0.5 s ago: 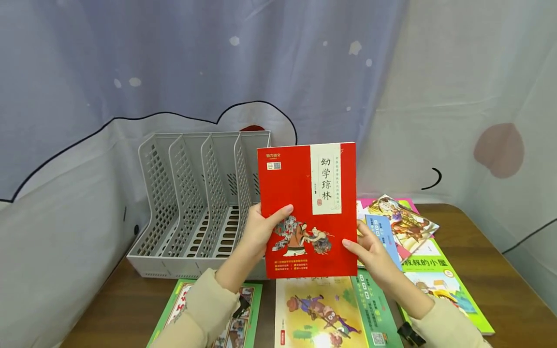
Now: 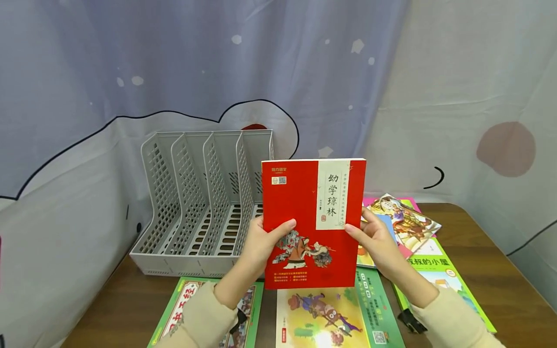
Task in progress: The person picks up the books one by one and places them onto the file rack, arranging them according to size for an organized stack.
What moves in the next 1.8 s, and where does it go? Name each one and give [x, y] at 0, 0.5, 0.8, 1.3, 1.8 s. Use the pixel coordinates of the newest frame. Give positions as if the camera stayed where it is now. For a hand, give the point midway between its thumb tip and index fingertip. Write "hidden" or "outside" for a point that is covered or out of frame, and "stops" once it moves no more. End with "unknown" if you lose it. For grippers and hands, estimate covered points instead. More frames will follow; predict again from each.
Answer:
red book with white vertical title panel: [312, 225] [315, 228] [313, 231] [308, 238] [306, 239]
left hand: [291, 218] [292, 220] [278, 205] [269, 192] [275, 195]
right hand: [339, 213] [339, 215] [338, 218] [331, 223] [328, 225]

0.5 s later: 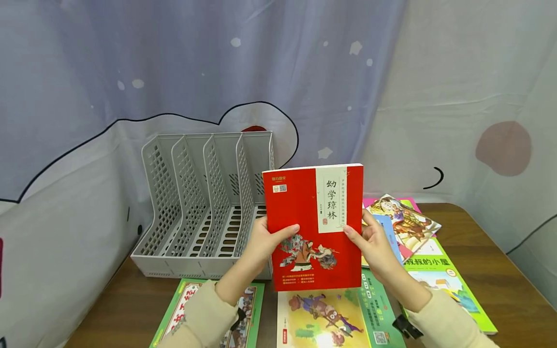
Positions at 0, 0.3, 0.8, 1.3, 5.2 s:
red book with white vertical title panel: [315, 229] [313, 232] [308, 239] [307, 240] hidden
left hand: [292, 221] [278, 206] [269, 194] [275, 196] unknown
right hand: [338, 216] [338, 219] [331, 224] [328, 225] [376, 229]

